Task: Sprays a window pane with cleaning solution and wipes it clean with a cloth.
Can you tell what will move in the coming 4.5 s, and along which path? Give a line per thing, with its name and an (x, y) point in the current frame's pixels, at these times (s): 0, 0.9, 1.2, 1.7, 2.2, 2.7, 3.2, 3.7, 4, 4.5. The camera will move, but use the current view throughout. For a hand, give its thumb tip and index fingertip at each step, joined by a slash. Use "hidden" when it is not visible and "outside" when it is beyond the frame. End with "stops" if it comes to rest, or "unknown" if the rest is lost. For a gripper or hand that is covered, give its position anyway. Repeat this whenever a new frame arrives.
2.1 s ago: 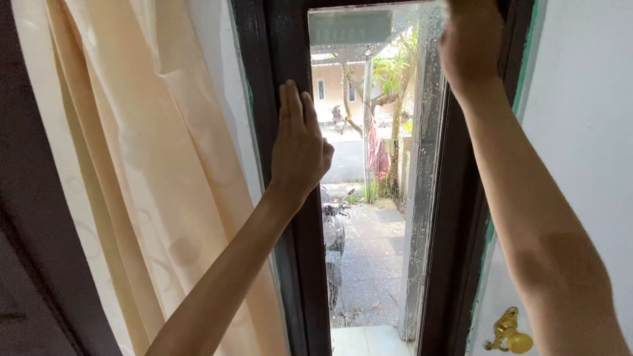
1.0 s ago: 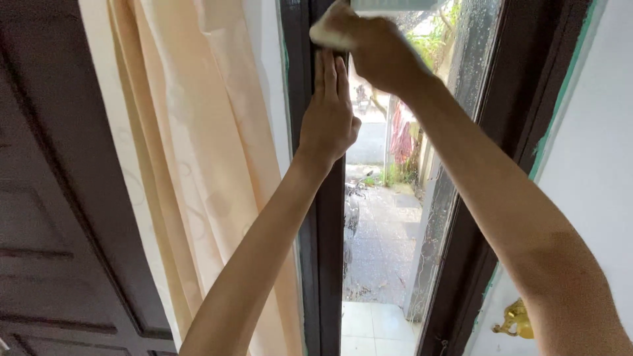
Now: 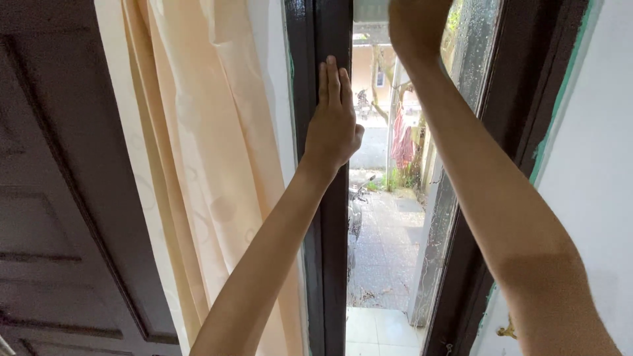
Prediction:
pale green folded cloth: hidden hidden hidden (506, 52) (511, 52) (516, 53) (401, 31) (466, 32) (437, 34) (374, 109)
left hand: (351, 119)/(341, 70) (366, 98)/(346, 45) (362, 95)/(343, 47) (363, 94)/(347, 46) (352, 94)/(342, 49) (353, 94)/(340, 48) (352, 102)/(344, 54) (353, 99)/(343, 52) (349, 101)/(345, 56) (348, 97)/(343, 61)
right hand: (387, 12)/outside (454, 21)/(445, 10) (487, 31)/(475, 13) (518, 76)/(526, 29) (529, 23)/(517, 9) (516, 56)/(497, 91) (397, 54)/(399, 16) (482, 57)/(456, 8) (448, 52)/(445, 6) (378, 127)/(359, 113)

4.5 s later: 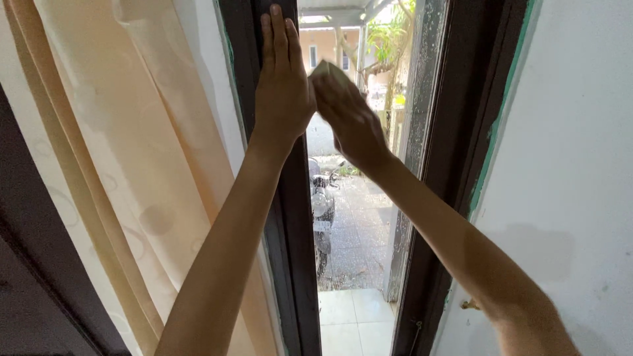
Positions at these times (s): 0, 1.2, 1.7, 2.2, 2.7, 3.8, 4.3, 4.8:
pale green folded cloth: (330, 79) hidden (335, 70) (350, 110) (377, 20) (391, 110) (394, 28) (395, 37)
left hand: (300, 66)/(288, 21) (296, 107)/(294, 62) (291, 108)/(286, 63) (290, 107)/(290, 61) (300, 112)/(312, 65) (319, 124)/(324, 76) (315, 126)/(324, 79) (316, 132)/(322, 84)

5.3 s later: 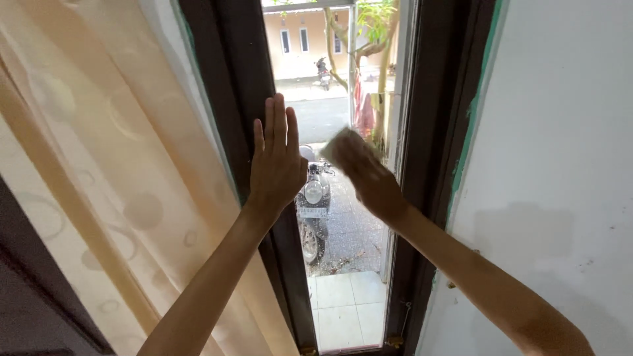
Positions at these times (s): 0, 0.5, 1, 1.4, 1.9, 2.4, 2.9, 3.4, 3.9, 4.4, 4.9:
pale green folded cloth: (343, 148) (322, 9) (311, 127) (289, 23) (307, 129) (302, 121) (330, 145) (328, 170) (329, 163) (348, 98) (286, 40)
left hand: (295, 149)/(291, 108) (289, 157)/(278, 122) (278, 155)/(279, 120) (282, 160)/(276, 124) (277, 153)/(278, 119) (274, 151)/(275, 118) (300, 147)/(300, 117) (317, 151)/(319, 153) (321, 157)/(314, 146) (298, 134)/(299, 122) (284, 162)/(281, 123)
right hand: (359, 160)/(336, 145) (343, 42)/(321, 5) (319, 137)/(303, 125) (307, 46)/(280, 18) (321, 133)/(304, 125) (308, 135)/(289, 124) (339, 146)/(338, 128) (333, 174)/(335, 165) (331, 165)/(348, 132) (350, 107)/(346, 110) (317, 51)/(281, 11)

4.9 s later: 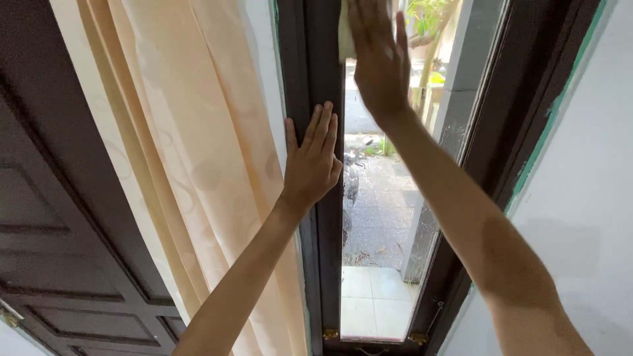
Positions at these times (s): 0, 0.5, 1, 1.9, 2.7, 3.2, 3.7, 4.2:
pale green folded cloth: (351, 30) (355, 149) hidden hidden (352, 86) outside (333, 99) hidden
left hand: (330, 153)/(333, 113) (333, 147)/(330, 112) (320, 154)/(333, 115) (326, 164)/(335, 130) (326, 164)/(331, 142) stops
right hand: (381, 43)/outside (356, 154)/(344, 143) unknown

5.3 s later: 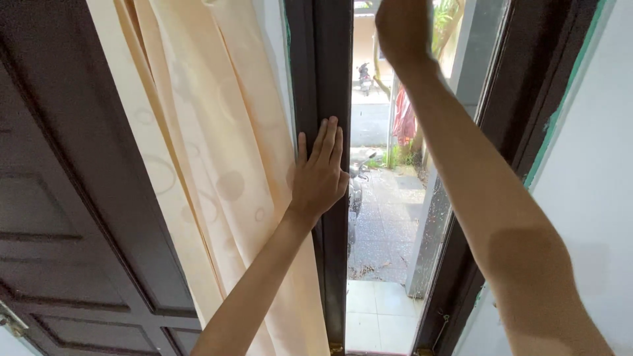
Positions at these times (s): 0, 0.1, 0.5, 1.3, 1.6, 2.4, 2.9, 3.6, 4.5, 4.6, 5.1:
pale green folded cloth: hidden (357, 14) (365, 151) (372, 116) (379, 144) (393, 168) (426, 49) (429, 58) (417, 146) (416, 152) (410, 194)
left hand: (340, 168)/(339, 128) (340, 169)/(340, 129) (338, 165)/(339, 128) (345, 170)/(342, 127) (346, 169)/(344, 126) (360, 173)/(359, 128) (359, 174)/(359, 131) (359, 177)/(360, 134) (360, 177)/(361, 134) (360, 178)/(362, 135) (348, 175)/(345, 134)
right hand: outside/(376, 1) (386, 18)/(360, 4) (372, 168)/(353, 150) (387, 137)/(373, 113) (393, 166)/(371, 138) (405, 185)/(388, 160) (450, 66)/(430, 25) (439, 83)/(436, 43) unknown

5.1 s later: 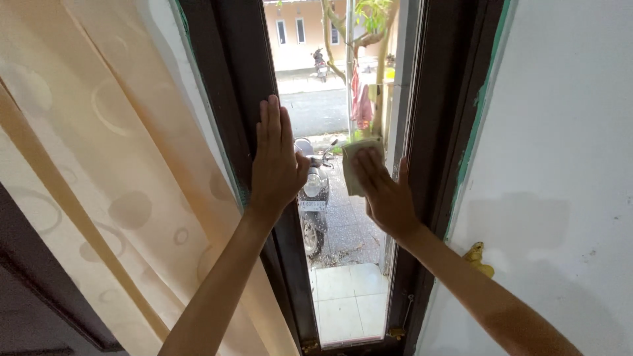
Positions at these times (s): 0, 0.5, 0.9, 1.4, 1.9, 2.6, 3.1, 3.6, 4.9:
pale green folded cloth: (362, 164) (348, 159) (337, 156) (295, 16) (313, 129) (302, 87) (305, 106) hidden (346, 171)
left hand: (297, 153)/(285, 108) (295, 155)/(284, 109) (299, 156)/(285, 109) (296, 159)/(285, 112) (290, 150)/(284, 107) (288, 152)/(283, 107) (287, 154)/(285, 109) (290, 152)/(281, 109) (310, 169)/(307, 127)

